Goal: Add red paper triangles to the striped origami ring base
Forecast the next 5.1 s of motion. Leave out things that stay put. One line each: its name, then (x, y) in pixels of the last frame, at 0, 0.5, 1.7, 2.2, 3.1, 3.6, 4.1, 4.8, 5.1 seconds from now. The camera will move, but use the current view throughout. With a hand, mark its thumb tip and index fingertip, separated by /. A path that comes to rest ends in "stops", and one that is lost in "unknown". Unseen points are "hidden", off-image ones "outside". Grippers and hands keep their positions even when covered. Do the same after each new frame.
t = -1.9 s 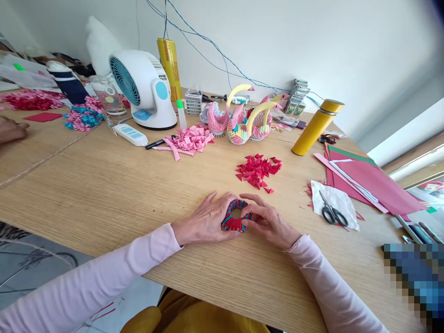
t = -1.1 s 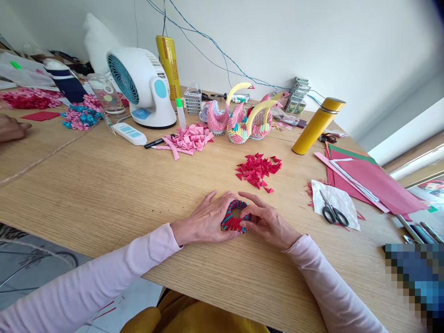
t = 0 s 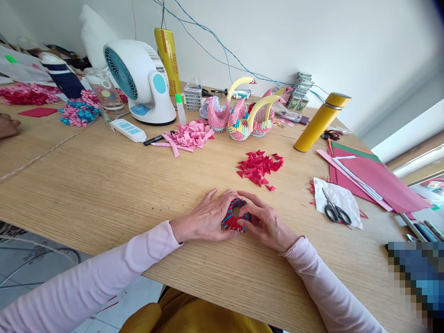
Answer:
left hand: (237, 233)/(243, 200) (240, 230)/(244, 191) (242, 228)/(247, 195) (242, 232)/(249, 196) (240, 232)/(247, 193) (234, 232)/(245, 191) (235, 229)/(246, 194) (230, 223)/(244, 191) (230, 223)/(242, 192)
right hand: (240, 222)/(239, 220) (246, 216)/(244, 215) (243, 215)/(241, 212) (239, 216)/(238, 213) (235, 215)/(234, 213) (234, 213)/(234, 213) stops

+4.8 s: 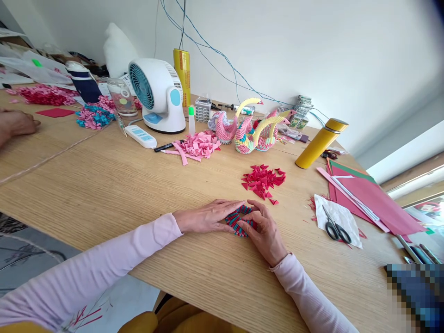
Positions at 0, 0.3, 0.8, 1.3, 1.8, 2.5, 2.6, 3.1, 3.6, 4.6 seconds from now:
left hand: (236, 234)/(251, 203) (236, 234)/(249, 204) (241, 227)/(251, 202) (240, 232)/(252, 202) (242, 233)/(252, 202) (235, 227)/(249, 204) (234, 227)/(249, 203) (242, 231)/(251, 202) (240, 219)/(251, 204) (248, 226)/(254, 205)
right hand: (240, 222)/(240, 221) (239, 223)/(241, 225) (243, 219)/(242, 217) (242, 220)/(242, 220) (242, 218)/(240, 216) (242, 218)/(240, 218) (243, 218)/(241, 219) (244, 217)/(243, 215) (244, 218)/(244, 219) (251, 223)/(250, 225)

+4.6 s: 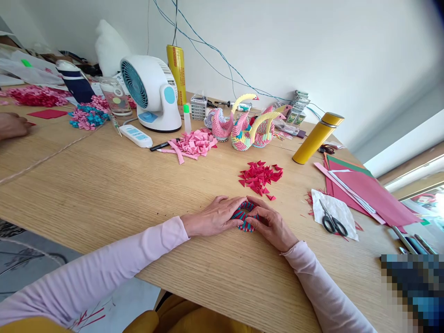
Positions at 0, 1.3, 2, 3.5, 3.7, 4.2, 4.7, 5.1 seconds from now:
left hand: (245, 223)/(251, 202) (245, 230)/(250, 203) (242, 231)/(255, 204) (248, 231)/(256, 199) (249, 238)/(256, 199) (245, 230)/(257, 200) stops
right hand: (248, 219)/(246, 221) (248, 219)/(244, 221) (249, 217)/(252, 205) (246, 219)/(245, 217) stops

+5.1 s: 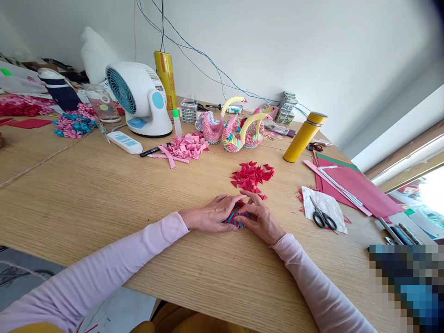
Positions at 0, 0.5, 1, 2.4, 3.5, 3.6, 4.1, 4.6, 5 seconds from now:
left hand: (238, 231)/(248, 198) (238, 228)/(245, 196) (239, 228)/(248, 198) (238, 224)/(246, 197) (238, 215)/(244, 196) (238, 217)/(244, 195) (237, 222)/(244, 196) stops

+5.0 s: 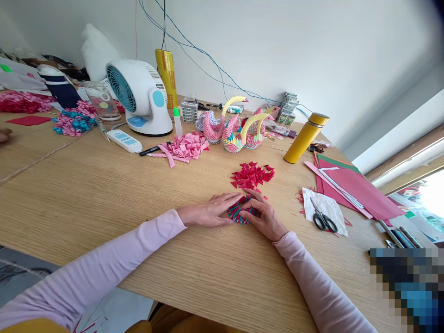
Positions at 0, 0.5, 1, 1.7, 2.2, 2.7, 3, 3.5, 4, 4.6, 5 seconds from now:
left hand: (237, 224)/(247, 196) (239, 218)/(246, 196) (239, 223)/(246, 198) (240, 221)/(245, 197) (240, 222)/(247, 199) (237, 220)/(246, 199) (240, 221)/(247, 197) (242, 215)/(250, 197) (241, 222)/(249, 197) stops

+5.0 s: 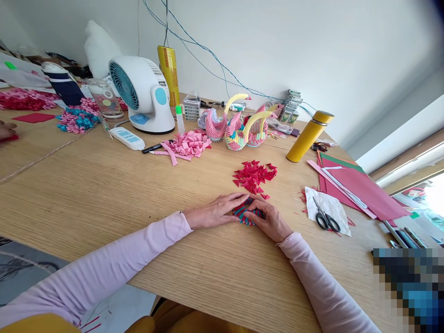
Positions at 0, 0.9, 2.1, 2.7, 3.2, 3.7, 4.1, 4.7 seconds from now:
red and blue striped origami ring: (248, 211) (250, 212) (250, 211) (244, 212) (245, 213) (240, 210) (236, 211) (242, 210)
right hand: (246, 213)/(247, 215) (247, 212)/(248, 215) (246, 216)/(252, 190) (251, 220)/(249, 196) (244, 218)/(249, 205) (252, 213)/(248, 207) (249, 216)/(244, 212) (245, 219)/(251, 203)

